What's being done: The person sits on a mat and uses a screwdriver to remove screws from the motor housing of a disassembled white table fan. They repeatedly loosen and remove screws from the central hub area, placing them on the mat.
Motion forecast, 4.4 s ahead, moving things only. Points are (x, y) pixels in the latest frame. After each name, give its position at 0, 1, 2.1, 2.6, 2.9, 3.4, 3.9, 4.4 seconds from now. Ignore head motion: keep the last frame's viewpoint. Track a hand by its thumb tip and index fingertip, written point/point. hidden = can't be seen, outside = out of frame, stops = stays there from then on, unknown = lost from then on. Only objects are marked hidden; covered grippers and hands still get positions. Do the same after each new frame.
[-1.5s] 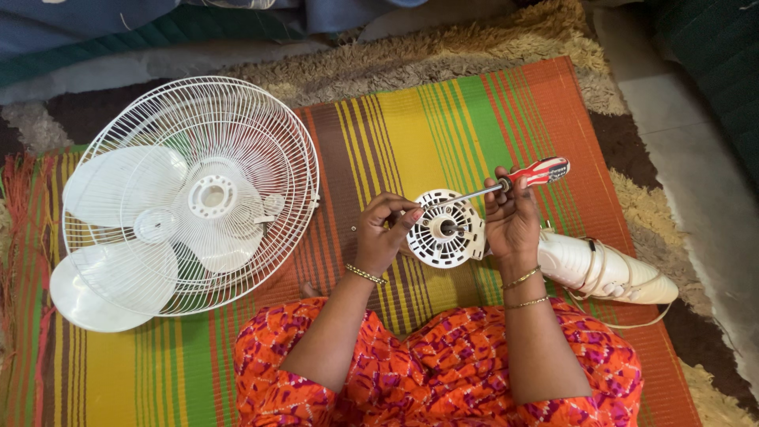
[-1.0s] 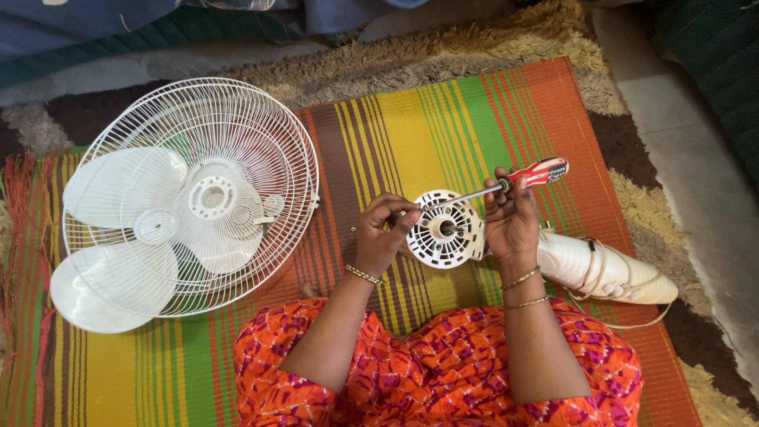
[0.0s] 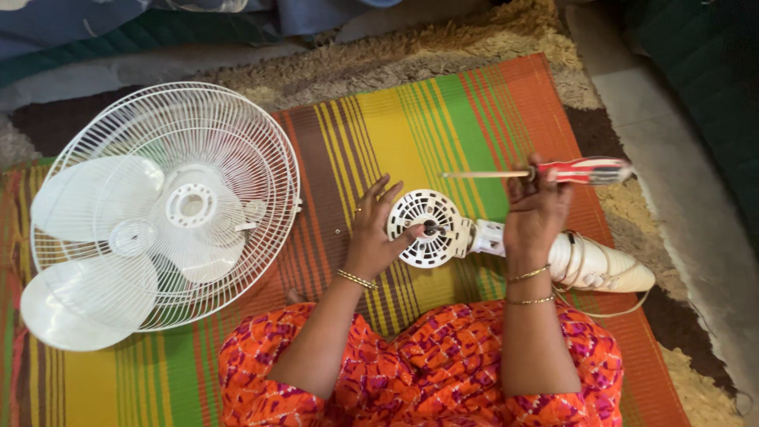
screwdriver with stars-and-stripes handle: (548, 173) (501, 177) (466, 183) (474, 180) (471, 177) (405, 205) stops
white fan motor housing with stand and cord: (500, 242) (486, 276) (478, 278) (478, 278) stops
left hand: (424, 227)/(405, 189) (385, 322)/(429, 287) (397, 284)/(420, 278) (398, 288)/(423, 279) (407, 270)/(420, 262) (334, 204)/(335, 207) (337, 206)/(334, 198) (342, 205)/(343, 198)
right hand: (553, 174)/(553, 170) (483, 174)/(502, 175) (453, 182)/(464, 177) (465, 176)/(477, 171) (466, 173)/(476, 168) (404, 209)/(411, 193) (405, 205)/(408, 194) (408, 203)/(413, 193)

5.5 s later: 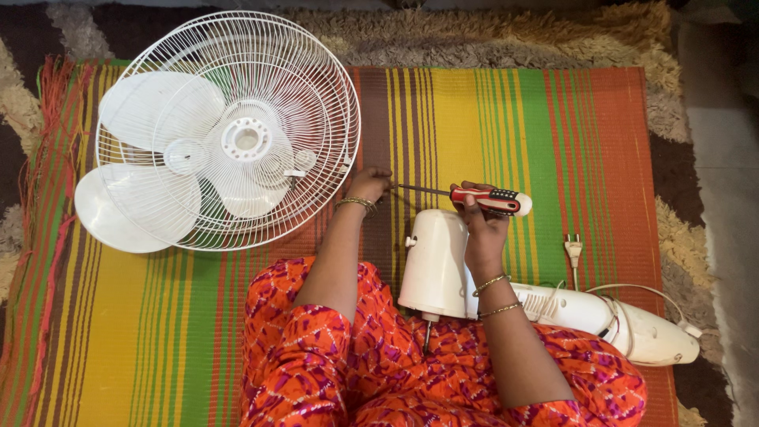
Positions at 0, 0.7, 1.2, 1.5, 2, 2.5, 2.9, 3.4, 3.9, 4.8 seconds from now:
screwdriver with stars-and-stripes handle: (465, 196) (449, 198) (428, 207) (424, 210) (422, 210) (427, 204) stops
left hand: (391, 184)/(391, 174) (376, 186)/(374, 178) (377, 189)/(372, 184) (377, 189)/(374, 184) (380, 187)/(375, 183) (371, 184)/(371, 180) (378, 184)/(372, 180) stops
right hand: (468, 198)/(474, 187) (449, 203)/(456, 190) (421, 216)/(432, 198) (415, 219)/(425, 201) (415, 218)/(424, 201) (420, 215)/(433, 196) stops

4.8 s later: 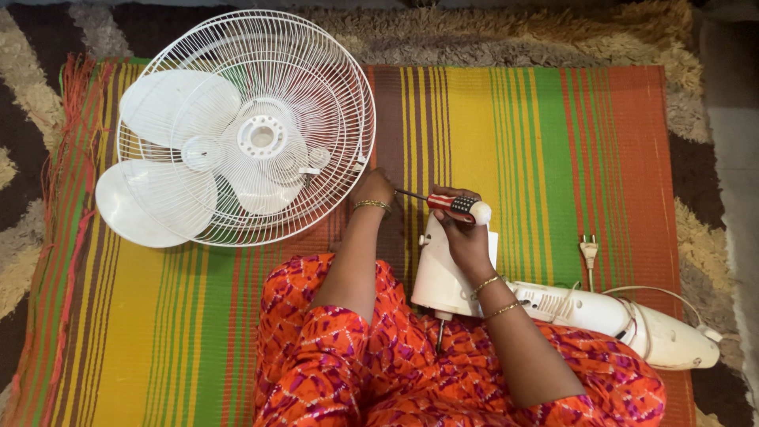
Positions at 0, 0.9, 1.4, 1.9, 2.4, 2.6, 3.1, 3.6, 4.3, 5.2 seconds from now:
screwdriver with stars-and-stripes handle: (441, 202) (444, 202) (442, 203) (443, 205) (454, 205) (500, 199) (580, 215) (570, 225) (608, 254) (643, 271)
white fan motor housing with stand and cord: (534, 301) (534, 301) (534, 301) (534, 301) (534, 301) (534, 301) (529, 288) (519, 280) (557, 269) (581, 260)
small metal screw: hidden (399, 207) (396, 194) stops
left hand: (392, 183)/(386, 179) (382, 209)/(381, 200) (383, 199)/(391, 182) (390, 192)/(390, 183) (386, 192)/(388, 184) (392, 194)/(390, 184) (430, 312)/(469, 280) (428, 291)/(486, 301) (458, 294)/(463, 283) (524, 231)/(505, 181)
right hand: (436, 212)/(448, 195) (438, 210)/(442, 194) (438, 211)/(442, 193) (437, 213)/(441, 197) (449, 212)/(462, 195) (487, 204)/(509, 190) (581, 216)/(603, 211) (576, 223)/(596, 222) (653, 265)/(635, 250) (667, 284)/(685, 268)

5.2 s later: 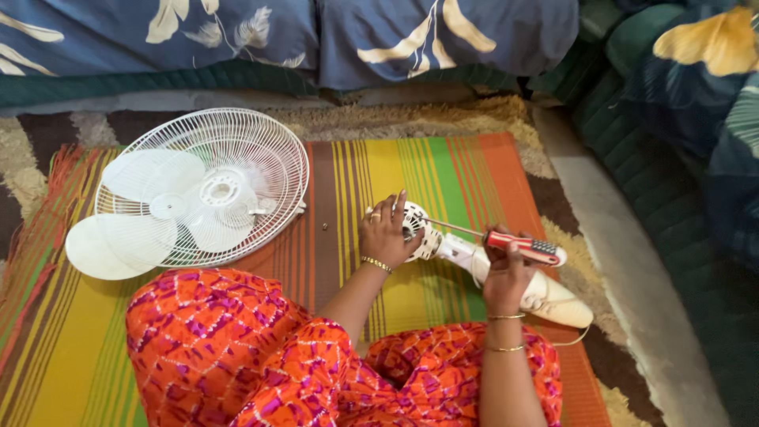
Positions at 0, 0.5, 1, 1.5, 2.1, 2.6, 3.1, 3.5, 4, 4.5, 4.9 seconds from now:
screwdriver with stars-and-stripes handle: (498, 240) (463, 241) (428, 236) (427, 225) (423, 224) (414, 220) (416, 212) (398, 205) (374, 187) (385, 186) (404, 190)
white fan motor housing with stand and cord: (472, 257) (460, 259) (440, 262) (441, 260) (445, 265) (442, 258) (435, 252) (430, 253) (429, 253) (436, 253) (438, 253)
left hand: (421, 230)/(400, 192) (420, 236)/(410, 205) (392, 243)/(391, 219) (398, 243)/(386, 204) (402, 260)/(391, 214) (398, 254)/(384, 206) (368, 221)/(380, 208) (364, 213)/(377, 204) stops
right hand: (512, 243)/(522, 233) (462, 249)/(478, 236) (428, 247)/(451, 224) (424, 237)/(460, 210) (420, 235)/(452, 207) (413, 233)/(441, 204) (412, 222)/(447, 203) (405, 212)/(440, 185) (382, 200)/(388, 176) (394, 203)/(396, 181) (416, 191)/(442, 176)

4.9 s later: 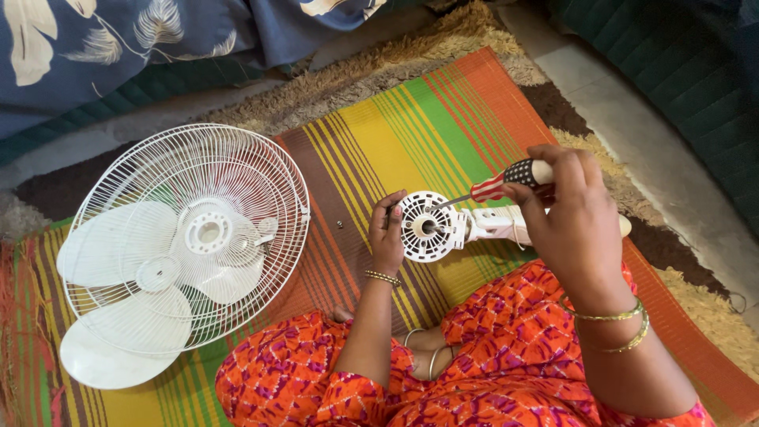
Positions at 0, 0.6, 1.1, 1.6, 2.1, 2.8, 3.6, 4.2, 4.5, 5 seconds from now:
screwdriver with stars-and-stripes handle: (489, 189) (476, 199) (467, 211) (494, 218) (504, 192) (519, 208) (520, 207) (529, 208) (522, 200) (523, 201)
white fan motor housing with stand and cord: (491, 223) (490, 226) (491, 229) (507, 233) (513, 231) (511, 225) stops
left hand: (399, 208)/(403, 196) (399, 208)/(403, 196) (414, 210)/(409, 197) (445, 204)/(455, 192) (441, 208)/(454, 190) (453, 215)/(458, 202) (450, 211)/(455, 204) (443, 218)/(458, 205) (444, 221)/(459, 200) (448, 226)/(461, 192)
right hand: (507, 187)/(535, 158) (476, 208)/(517, 176) (491, 239)/(483, 229) (502, 204)/(502, 210) (509, 164)/(525, 137) (543, 218)/(563, 174) (522, 210)/(555, 176) (536, 216)/(568, 166) (522, 208)/(572, 152) (522, 215)/(566, 171)

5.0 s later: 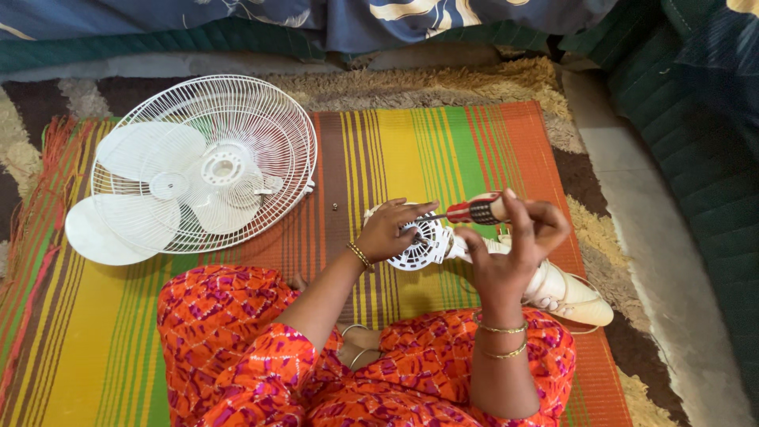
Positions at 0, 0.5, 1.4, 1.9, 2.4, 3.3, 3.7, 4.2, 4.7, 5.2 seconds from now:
screwdriver with stars-and-stripes handle: (463, 212) (469, 219) (460, 233) (468, 233) (449, 230) (448, 227) (452, 224) (457, 217) (460, 216) (393, 335)
left hand: (417, 231)/(438, 203) (410, 233)/(436, 202) (407, 232)/(434, 201) (420, 234)/(431, 225) (402, 215)/(417, 203) (405, 221)/(413, 215) stops
right hand: (461, 227)/(505, 195) (477, 220)/(506, 203) (484, 246)/(487, 247) (512, 229)/(513, 212) (461, 252)/(478, 228) (460, 251)/(480, 213) (458, 241)/(487, 209) (457, 225)/(503, 193) (466, 224)/(513, 193) (420, 235)/(429, 197)

